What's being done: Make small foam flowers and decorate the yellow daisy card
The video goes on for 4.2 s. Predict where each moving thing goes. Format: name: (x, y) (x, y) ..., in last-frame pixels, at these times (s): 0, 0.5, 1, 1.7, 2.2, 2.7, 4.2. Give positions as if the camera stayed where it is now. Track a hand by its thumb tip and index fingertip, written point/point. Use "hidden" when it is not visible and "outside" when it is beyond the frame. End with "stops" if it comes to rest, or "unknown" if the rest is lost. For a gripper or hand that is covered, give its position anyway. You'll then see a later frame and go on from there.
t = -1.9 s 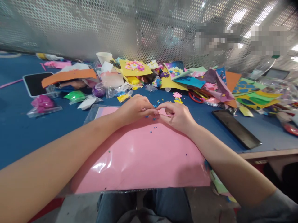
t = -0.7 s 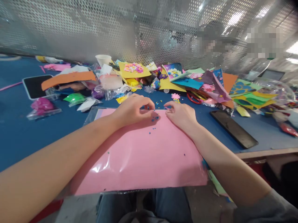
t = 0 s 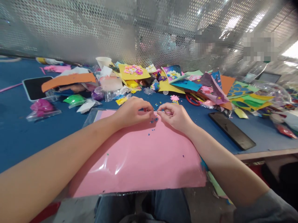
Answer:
left hand: (154, 112)/(152, 115) (154, 111)/(154, 113) (156, 111)/(154, 115) (157, 113)/(153, 116) (157, 116)/(151, 117) (158, 117)/(154, 116) (158, 111)/(155, 112)
right hand: (157, 112)/(157, 114) (162, 110)/(160, 110) (158, 110)/(159, 113) (159, 116)/(159, 116) (152, 116)/(156, 118) (150, 118)/(157, 118) (161, 112)/(161, 112)

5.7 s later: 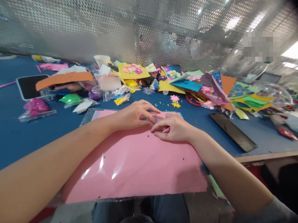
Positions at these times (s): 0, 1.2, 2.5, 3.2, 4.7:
pink plastic sculpting tool: (166, 130) (175, 105) (166, 118) stops
left hand: (152, 121)/(155, 128) (152, 130)/(154, 131) stops
right hand: (156, 133)/(152, 134) (185, 78)/(162, 110) (157, 128)/(158, 132) (156, 125)/(158, 129) (156, 125)/(156, 129)

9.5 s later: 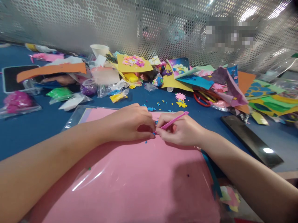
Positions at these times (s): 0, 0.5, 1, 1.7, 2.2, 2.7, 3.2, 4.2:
pink plastic sculpting tool: (171, 122) (171, 122) (169, 125) (171, 121) (172, 122) (179, 109) hidden hidden
yellow foam daisy: (182, 104) (182, 104) (182, 104) (182, 104) (182, 104) (182, 104) (181, 103) (163, 110)
left hand: (152, 133)/(151, 136) (144, 129)/(151, 136) (148, 134)/(150, 137) (153, 135)/(149, 133) (153, 133)/(150, 133) (154, 133)/(156, 134) (154, 138)/(155, 135) (157, 114)/(159, 103)
right hand: (159, 130)/(159, 133) (158, 132)/(158, 135) (158, 131)/(157, 135) (158, 129)/(158, 133) (159, 129)/(157, 132) (161, 114)/(162, 119) (181, 98)/(173, 97) (164, 109)/(162, 108)

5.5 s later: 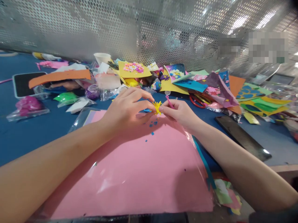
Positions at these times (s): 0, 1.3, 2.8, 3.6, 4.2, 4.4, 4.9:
pink plastic sculpting tool: (169, 102) (165, 106) (156, 136) (165, 117) (169, 116) stops
yellow foam daisy: (157, 107) (181, 103) stops
left hand: (156, 112)/(153, 112) (154, 107)/(154, 111) (147, 108)/(153, 107) (150, 121)/(153, 124) (151, 130)/(154, 134) (150, 131)/(151, 132) (149, 130)/(151, 133)
right hand: (157, 107)/(163, 113) (155, 107)/(157, 116) (159, 130)/(156, 132) (156, 114)/(157, 124) (160, 125)/(160, 121) (160, 126)/(162, 124) (161, 128)/(161, 125)

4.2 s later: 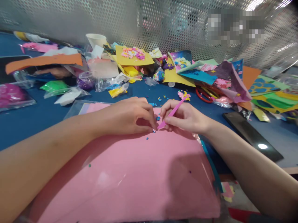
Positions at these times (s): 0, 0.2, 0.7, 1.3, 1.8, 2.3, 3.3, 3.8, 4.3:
pink plastic sculpting tool: (174, 111) (173, 113) (173, 114) (172, 116) (173, 118) (172, 117) (171, 123) (175, 119) (188, 115)
tiny blue foam flower piece: (154, 131) (154, 131) (154, 131) (154, 131) (154, 131) (154, 131) (153, 131) (156, 128) (159, 104)
left hand: (152, 127)/(156, 131) (151, 127)/(153, 128) (150, 127)/(153, 130) (148, 128)/(149, 130) (151, 126)/(154, 130) (151, 126)/(152, 132) (153, 127)/(155, 132) (154, 118)/(155, 125) (159, 105)/(162, 109)
right hand: (163, 122)/(164, 117) (163, 123)/(165, 120) (164, 125)/(165, 121) (165, 127)/(165, 126) (165, 128)/(166, 127) (165, 127)/(164, 127) (166, 129)/(165, 131) (163, 127)/(163, 126) (170, 109)/(174, 116)

